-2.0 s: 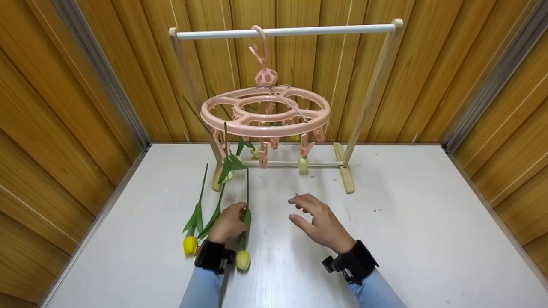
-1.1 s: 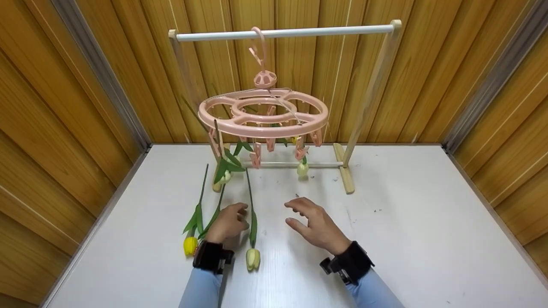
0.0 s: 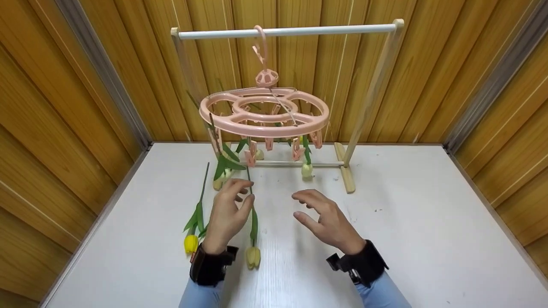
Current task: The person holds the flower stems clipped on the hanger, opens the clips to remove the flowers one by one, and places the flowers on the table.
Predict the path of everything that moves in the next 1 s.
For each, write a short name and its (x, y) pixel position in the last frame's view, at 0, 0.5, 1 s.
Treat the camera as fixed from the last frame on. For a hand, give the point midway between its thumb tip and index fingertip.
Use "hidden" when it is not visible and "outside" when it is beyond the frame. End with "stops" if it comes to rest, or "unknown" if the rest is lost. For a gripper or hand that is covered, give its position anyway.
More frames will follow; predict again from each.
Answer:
left hand: (258, 193) (231, 169) (226, 148)
right hand: (297, 208) (304, 202) (305, 200)

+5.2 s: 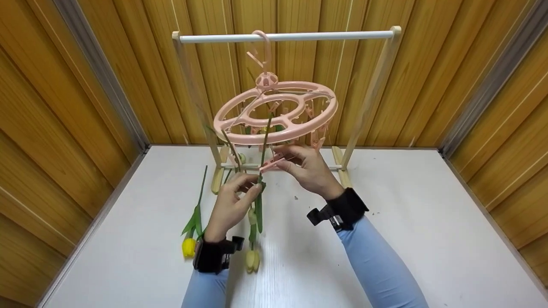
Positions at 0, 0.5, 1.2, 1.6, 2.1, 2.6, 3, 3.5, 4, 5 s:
left hand: (266, 185) (266, 188) (266, 187) (267, 187) (269, 187) (272, 187) (273, 187) (273, 187) (274, 188) (277, 190)

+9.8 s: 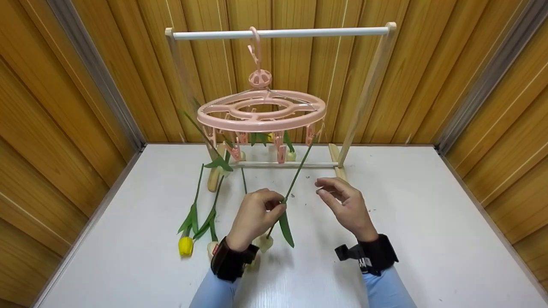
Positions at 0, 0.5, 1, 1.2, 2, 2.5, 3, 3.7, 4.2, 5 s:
cream white tulip: (286, 198) (284, 198) (281, 200) (279, 201) (272, 204) (270, 207) (269, 210) (269, 213) (265, 218) (265, 218)
left hand: (289, 207) (289, 207) (286, 208) (284, 207) (274, 211) (271, 214) (269, 215) (268, 216) (267, 215) (265, 208)
right hand: (323, 190) (320, 191) (314, 194) (311, 195) (305, 200) (297, 205) (295, 207) (290, 216) stops

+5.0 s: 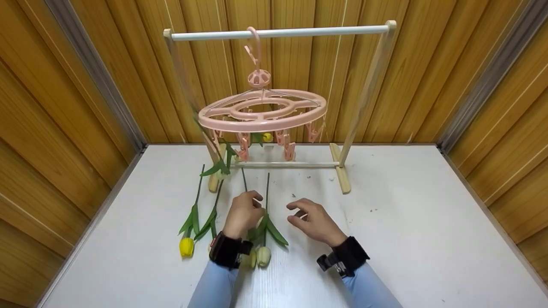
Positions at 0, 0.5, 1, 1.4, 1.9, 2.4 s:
left hand: (266, 209) (260, 197) (248, 184) (231, 173) (216, 159) (213, 148)
right hand: (291, 216) (291, 214) (294, 210) (296, 208) (294, 202) (291, 192)

